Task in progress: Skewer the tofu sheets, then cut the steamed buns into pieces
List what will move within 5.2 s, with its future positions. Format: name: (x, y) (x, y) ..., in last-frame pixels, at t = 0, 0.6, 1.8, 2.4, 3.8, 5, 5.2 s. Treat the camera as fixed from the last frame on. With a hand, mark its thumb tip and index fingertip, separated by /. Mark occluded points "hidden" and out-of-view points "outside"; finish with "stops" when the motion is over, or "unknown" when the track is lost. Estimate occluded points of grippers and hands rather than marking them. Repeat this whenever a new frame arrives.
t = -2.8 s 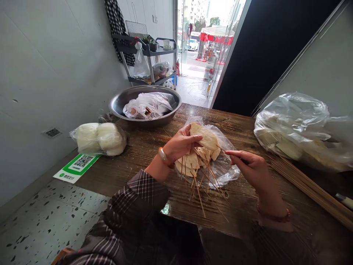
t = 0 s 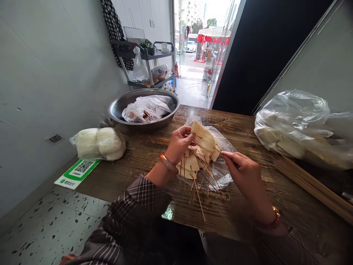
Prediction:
pale bun slice: (203, 137) (204, 136) (195, 132) (203, 132) (203, 142) (203, 145) (204, 146)
bamboo skewer: (218, 150) (218, 149) (208, 153) (212, 151) (214, 156) (215, 160) (215, 160)
left hand: (201, 134)/(196, 134) (201, 136)/(195, 136) (195, 128)/(196, 132) (191, 123)/(194, 125) (196, 130)/(194, 132) (195, 133)/(193, 134) (197, 134)/(194, 135)
right hand: (225, 158)/(219, 154) (222, 157)/(218, 152) (213, 160)/(208, 160) (215, 156)/(211, 155) (219, 165)/(215, 159) (219, 170)/(214, 161) (221, 171)/(215, 161)

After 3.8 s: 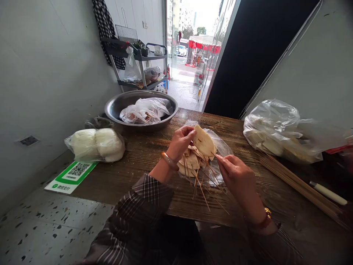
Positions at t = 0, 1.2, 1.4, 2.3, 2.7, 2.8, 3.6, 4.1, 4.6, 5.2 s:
bamboo skewer: (215, 155) (215, 158) (215, 158) (217, 157) (217, 158) (218, 159) (220, 159) (220, 161) (216, 156) (216, 155)
left hand: (200, 131)/(197, 133) (198, 134)/(195, 135) (200, 134)/(196, 136) (201, 135)/(198, 137) (205, 140)/(202, 140) (205, 140)/(201, 140) (204, 137)/(201, 139) stops
right hand: (220, 162)/(215, 157) (220, 166)/(214, 159) (221, 167)/(215, 159) (224, 168)/(216, 158) (223, 167)/(218, 159) (224, 167)/(218, 159) (227, 169)/(220, 159) (226, 170)/(219, 160) (223, 166)/(216, 155) (226, 170)/(216, 156)

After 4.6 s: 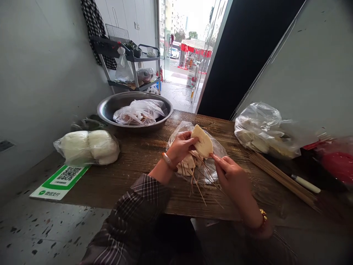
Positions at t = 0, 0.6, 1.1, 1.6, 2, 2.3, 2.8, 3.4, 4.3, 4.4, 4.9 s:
pale bun slice: (202, 141) (202, 142) (202, 142) (201, 142) (200, 143) (200, 143) (199, 142) (198, 141) (206, 139) (209, 140) hidden
bamboo skewer: (211, 155) (211, 155) (210, 156) (209, 156) (209, 157) (209, 157) (208, 155) (209, 147) (217, 155) (222, 156) hidden
left hand: (201, 139)/(199, 138) (200, 139)/(197, 138) (199, 135)/(197, 138) (196, 133)/(194, 137) (195, 134)/(193, 139) (195, 135)/(193, 139) (194, 134)/(192, 138) (193, 134)/(192, 136) (190, 125)/(194, 131) (185, 122)/(188, 127) (183, 134)/(179, 122)
right hand: (217, 164)/(211, 154) (220, 168)/(210, 155) (217, 168)/(210, 156) (216, 168)/(209, 156) (216, 168)/(210, 157) (216, 169)/(209, 157) (214, 167)/(207, 156) (210, 160)/(210, 146) (220, 162)/(216, 158) (225, 163)/(221, 158) (223, 167)/(218, 163)

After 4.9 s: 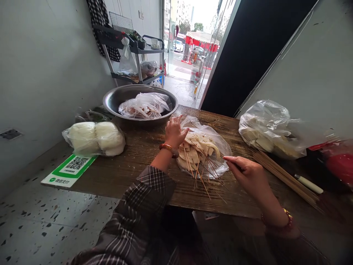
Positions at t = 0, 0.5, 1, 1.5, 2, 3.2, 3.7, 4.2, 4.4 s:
left hand: (188, 129)/(184, 116) (184, 124)/(183, 130) (185, 124)/(183, 130) (185, 124)/(184, 130) (186, 124)/(184, 131) (195, 136)/(192, 123) (186, 129)/(186, 129) unknown
right hand: (228, 163)/(222, 159) (208, 152)/(204, 148) (205, 153)/(202, 152) (201, 154)/(197, 153) (189, 145)/(189, 148) (214, 155)/(212, 156) (199, 145)/(197, 148) (209, 152)/(208, 154) (203, 152)/(204, 155)

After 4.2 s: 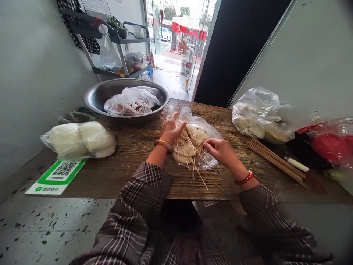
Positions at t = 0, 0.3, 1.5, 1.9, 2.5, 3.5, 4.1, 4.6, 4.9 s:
clear plastic bag of skewered slices: (195, 140) (195, 140) (195, 141) (193, 140) (195, 140) (194, 140) (193, 141) (197, 145) (202, 154)
right hand: (203, 144)/(203, 146) (198, 145)/(198, 148) (202, 138)/(201, 146) (203, 148)/(206, 153) (211, 139)/(211, 143) (210, 138)/(208, 140) (210, 133)/(211, 129) (233, 133)/(227, 135) (235, 136)/(229, 136)

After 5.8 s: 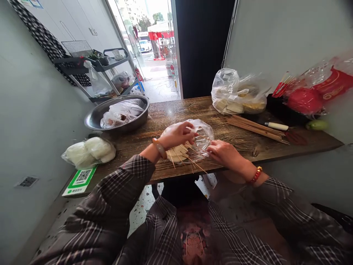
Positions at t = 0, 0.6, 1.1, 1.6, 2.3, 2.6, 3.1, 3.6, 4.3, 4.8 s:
left hand: (194, 135)/(196, 130) (200, 141)/(205, 133) (202, 153)/(211, 145) (206, 160)/(212, 152) (205, 147)/(207, 143) (204, 145)/(205, 143) (205, 149)/(206, 145) (206, 154)/(207, 150) (157, 130)/(157, 123) (155, 156)/(156, 151)
right hand: (209, 153)/(208, 154) (221, 163)/(216, 165) (220, 160)/(217, 161) (219, 157)/(216, 160) (213, 157)/(201, 147) (200, 166)/(196, 163) (212, 163)/(208, 168) (219, 152)/(211, 154) (212, 185)/(207, 182) (192, 181)/(188, 187)

